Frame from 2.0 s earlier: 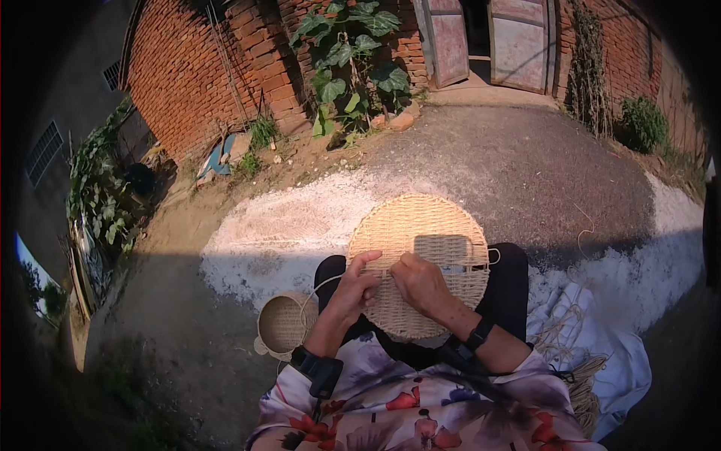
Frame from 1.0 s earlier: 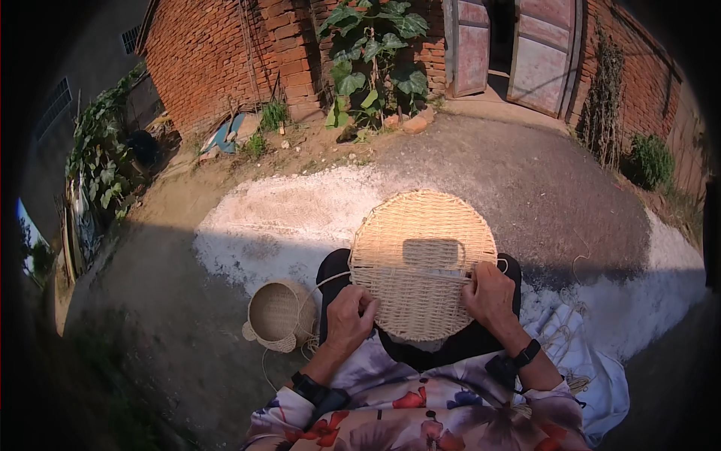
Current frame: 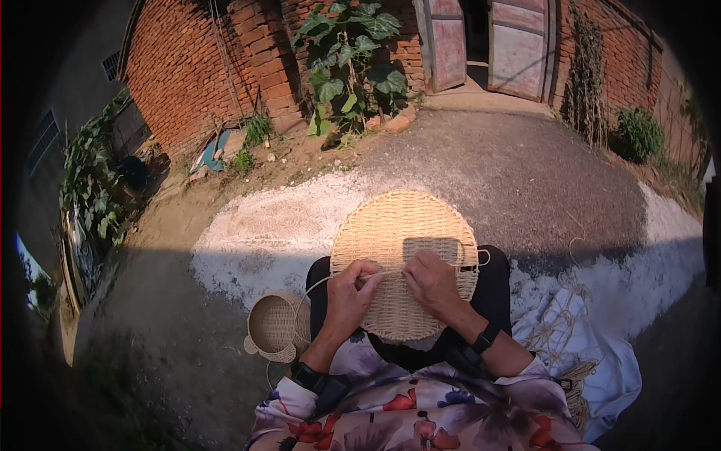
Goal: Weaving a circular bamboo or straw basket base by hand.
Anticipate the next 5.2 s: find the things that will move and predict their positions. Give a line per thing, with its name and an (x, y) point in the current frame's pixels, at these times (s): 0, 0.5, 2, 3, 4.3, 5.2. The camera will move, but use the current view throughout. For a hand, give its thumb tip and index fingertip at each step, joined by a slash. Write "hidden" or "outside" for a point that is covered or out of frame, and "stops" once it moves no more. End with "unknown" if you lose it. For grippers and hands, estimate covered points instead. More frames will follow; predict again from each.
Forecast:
straw weaving cord: (389, 272) (406, 269) (357, 268) (335, 283) (435, 275) (461, 266)
left hand: (381, 278)/(375, 274) (399, 276)/(397, 272) (346, 264)/(346, 255) (333, 291)/(333, 282) (343, 281)/(332, 258) (340, 279)/(328, 260)
right hand: (408, 273)/(411, 270) (417, 270)/(422, 267) (435, 279)/(438, 272) (420, 280)/(430, 272) (456, 266)/(465, 275) (483, 270)/(487, 261)

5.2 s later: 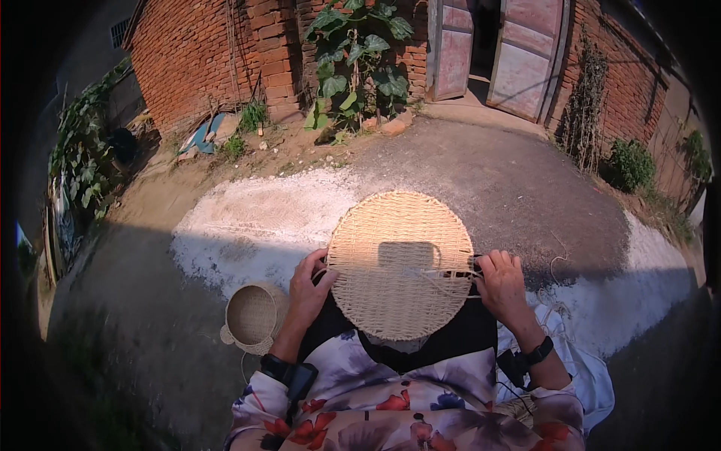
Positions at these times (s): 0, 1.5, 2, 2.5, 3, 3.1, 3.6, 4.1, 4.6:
straw weaving cord: (457, 272) (506, 274) (436, 280) (509, 280) (434, 282) (435, 282) (464, 313) (465, 312) (474, 315)
left hand: (335, 274)/(324, 253) (337, 276)/(335, 269) (335, 279)/(335, 271) (337, 276)/(328, 269) (336, 277)/(329, 270) (338, 277)/(330, 270) (337, 278)/(323, 268) (352, 275)/(348, 266) (373, 276)/(375, 267)
right hand: (478, 278)/(483, 269) (539, 277)/(541, 281) (457, 283)/(459, 274) (551, 285)/(553, 292) (457, 284)/(459, 271) (448, 282)/(450, 276) (588, 318)/(588, 320) (541, 308)/(538, 311) (490, 305)/(489, 307)

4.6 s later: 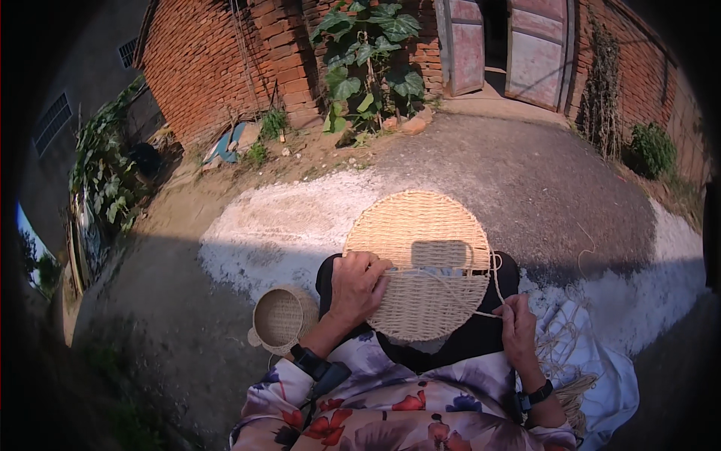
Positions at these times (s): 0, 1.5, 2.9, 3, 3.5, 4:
straw weaving cord: (491, 315) (433, 279) (418, 326) (420, 327) (492, 311) (495, 316)
left hand: (387, 278)/(389, 270) (424, 272)/(419, 267) (447, 286)/(449, 256) (443, 274)/(445, 247) (489, 264)/(488, 260) (452, 273)/(450, 272)
right hand: (507, 304)/(507, 306) (446, 275)/(451, 272) (451, 279)/(455, 275) (453, 277)/(458, 274) (506, 266)/(512, 261) (510, 266)/(513, 265)

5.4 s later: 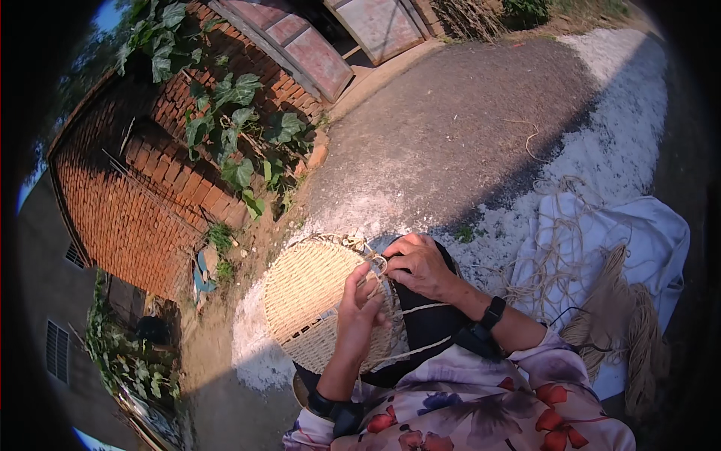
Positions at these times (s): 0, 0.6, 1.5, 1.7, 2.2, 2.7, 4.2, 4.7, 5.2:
straw weaving cord: (422, 308) (446, 246) (462, 247) (457, 249) (416, 256) (407, 263) (393, 270) (380, 275) (376, 277)
left hand: (381, 297)/(367, 268) (325, 298)/(320, 284) (342, 313)/(340, 308) (342, 312)/(339, 307) (342, 314)/(338, 307) (360, 309)/(352, 302) (378, 275)/(385, 279) (360, 287)/(361, 287) (369, 293)/(366, 291)
right hand: (393, 276)/(389, 273) (503, 214)/(505, 211) (595, 201)/(599, 203) (601, 214)/(605, 211) (442, 252)/(449, 247) (419, 265)/(413, 247) (399, 267)/(400, 264) (396, 264)/(393, 261) (393, 273)/(391, 271)

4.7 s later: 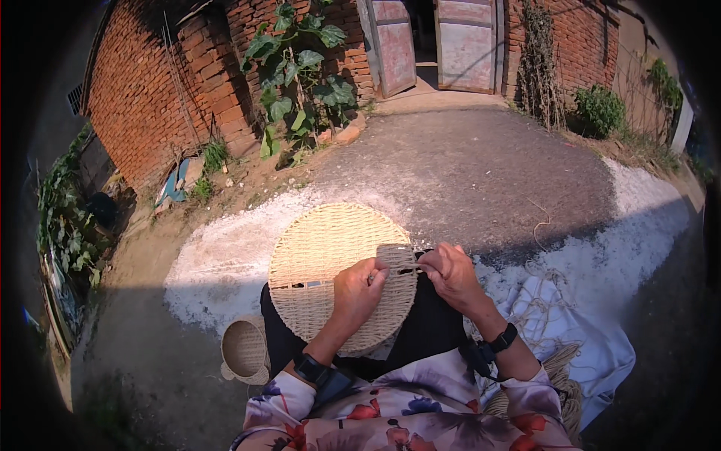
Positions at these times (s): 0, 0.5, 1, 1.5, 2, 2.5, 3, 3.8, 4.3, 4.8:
straw weaving cord: (408, 269) (403, 269) (402, 280) (425, 311) (427, 317) (434, 276) (376, 276) (377, 271) (379, 270) (368, 275)
left hand: (385, 271)/(383, 272) (387, 281)/(385, 277) (394, 278)/(392, 279) (388, 275)/(387, 276) (391, 280)/(392, 277) (387, 277)/(385, 268) (333, 281)/(331, 269) (368, 275)/(366, 269) (374, 274)/(371, 271) (360, 278)/(358, 274)
right hand: (427, 267)/(426, 263) (420, 272)/(420, 270) (411, 279)/(416, 279) (407, 280)/(402, 277) (406, 279)/(404, 283) (440, 252)/(437, 250) (416, 254)/(418, 248) (388, 278)/(384, 272) (385, 274)/(389, 271) (375, 278)/(382, 277)

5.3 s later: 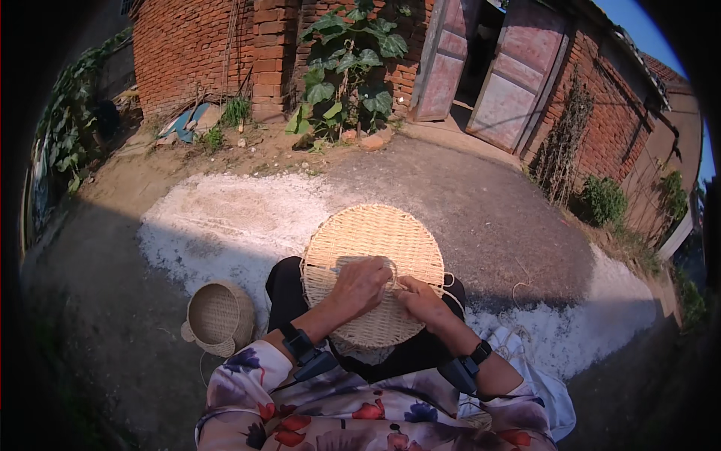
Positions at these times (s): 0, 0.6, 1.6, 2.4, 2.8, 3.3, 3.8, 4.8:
straw weaving cord: (394, 283) (401, 284) (405, 285) (404, 286) (390, 285) (396, 282) (401, 289) (356, 279)
left hand: (383, 282)/(387, 278) (383, 282)/(386, 279) (370, 282)/(371, 267) (372, 283)/(363, 279) (375, 288)/(364, 284) (338, 266)/(330, 267) (366, 278)/(360, 277) (293, 254)/(289, 251)
right hand: (397, 289)/(392, 285) (402, 295)/(397, 287) (447, 274)/(443, 269) (433, 289)/(440, 287) (412, 286)/(416, 281) (454, 265)/(456, 268) (444, 283)/(446, 288) (447, 284)/(444, 289)

